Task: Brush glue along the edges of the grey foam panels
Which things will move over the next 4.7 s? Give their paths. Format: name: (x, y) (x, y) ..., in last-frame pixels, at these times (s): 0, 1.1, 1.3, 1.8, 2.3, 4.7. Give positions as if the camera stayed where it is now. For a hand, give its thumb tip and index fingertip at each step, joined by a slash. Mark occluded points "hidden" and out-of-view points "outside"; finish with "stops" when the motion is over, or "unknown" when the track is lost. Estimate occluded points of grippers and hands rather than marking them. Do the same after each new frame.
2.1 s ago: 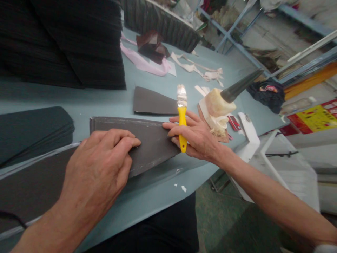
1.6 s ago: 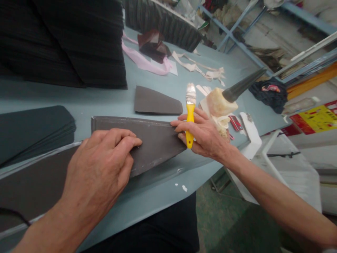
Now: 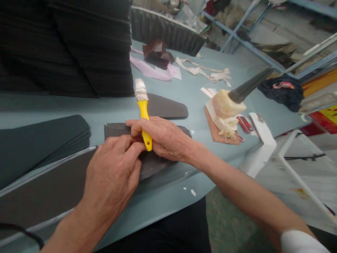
yellow-handled glue brush: (144, 112) (178, 116) (210, 118) (215, 140) (211, 140) (203, 141)
left hand: (135, 154)/(143, 150) (135, 152)/(146, 146) (135, 151)/(146, 147) (138, 152)/(143, 144) (105, 175)/(89, 138) (162, 140)/(158, 125)
right hand: (141, 136)/(132, 141) (164, 137)/(161, 135) (190, 134)/(190, 132) (198, 143)/(199, 141) (214, 142)/(203, 137) (191, 143)/(190, 139)

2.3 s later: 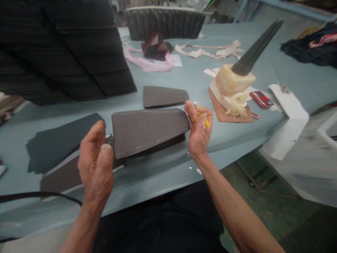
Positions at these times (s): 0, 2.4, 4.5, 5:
yellow-handled glue brush: (202, 115) (197, 117) (198, 120) (198, 122)
left hand: (111, 145)/(99, 123) (148, 115)/(149, 107) unknown
right hand: (203, 115)/(196, 114) (184, 121)/(184, 117) (193, 118)/(190, 114) (190, 120)/(187, 116)

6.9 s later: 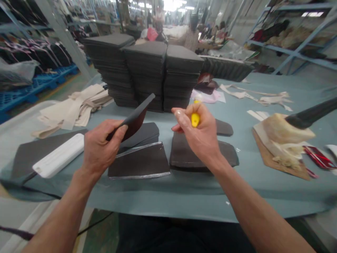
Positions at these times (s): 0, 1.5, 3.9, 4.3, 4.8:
yellow-handled glue brush: (196, 114) (251, 118) (268, 217) (167, 161) (157, 159)
dark blue-grey panel: (133, 118) (189, 126) (205, 152) stops
left hand: (125, 127)/(127, 125) (164, 125)/(160, 126) (103, 168)/(97, 163) (107, 168)/(104, 164) (109, 170)/(107, 164)
right hand: (173, 112)/(184, 119) (223, 117)/(237, 118) (211, 220)/(230, 241) (150, 182)/(149, 185) (144, 177)/(144, 174)

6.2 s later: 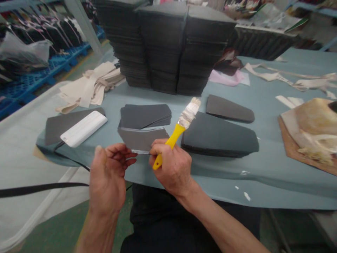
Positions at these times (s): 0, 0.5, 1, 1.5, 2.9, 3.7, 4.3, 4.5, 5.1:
yellow-handled glue brush: (177, 131) (246, 117) (310, 101) outside (301, 121) (291, 124) (291, 125) (287, 128) (290, 133)
grey foam panel with glued edges: (146, 139) (178, 110) (170, 120) (213, 104) (219, 106) (212, 108) (212, 110) (207, 117) (209, 126)
left hand: (111, 142)/(125, 147) (156, 139)/(160, 132) (158, 125)/(158, 121) (201, 101)/(198, 102) unknown
right hand: (158, 149)/(150, 153) (198, 125)/(221, 126) (250, 101)/(277, 107) (296, 102)/(334, 106) (276, 113)/(285, 114) (273, 116)/(271, 115) (270, 117)/(275, 118) (261, 120)/(275, 123) (261, 124)/(276, 127)

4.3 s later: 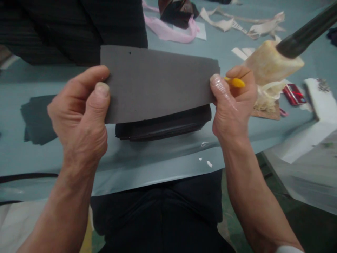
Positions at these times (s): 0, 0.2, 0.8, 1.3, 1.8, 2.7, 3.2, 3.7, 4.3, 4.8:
yellow-handled glue brush: (234, 82) (229, 88) (232, 93) (232, 95) (229, 96) (227, 97) stops
grey foam panel with glued edges: (159, 83) (153, 94) (159, 106) stops
left hand: (107, 85)/(103, 67) (104, 93)/(103, 78) (116, 105)/(120, 96) (119, 106)/(122, 97) (119, 106)/(122, 97) (118, 105)/(122, 98) stops
right hand: (211, 77)/(218, 77) (201, 84)/(217, 84) (203, 90)/(219, 90) (203, 93)/(217, 92) (203, 93)/(215, 93) (203, 95)/(213, 96) stops

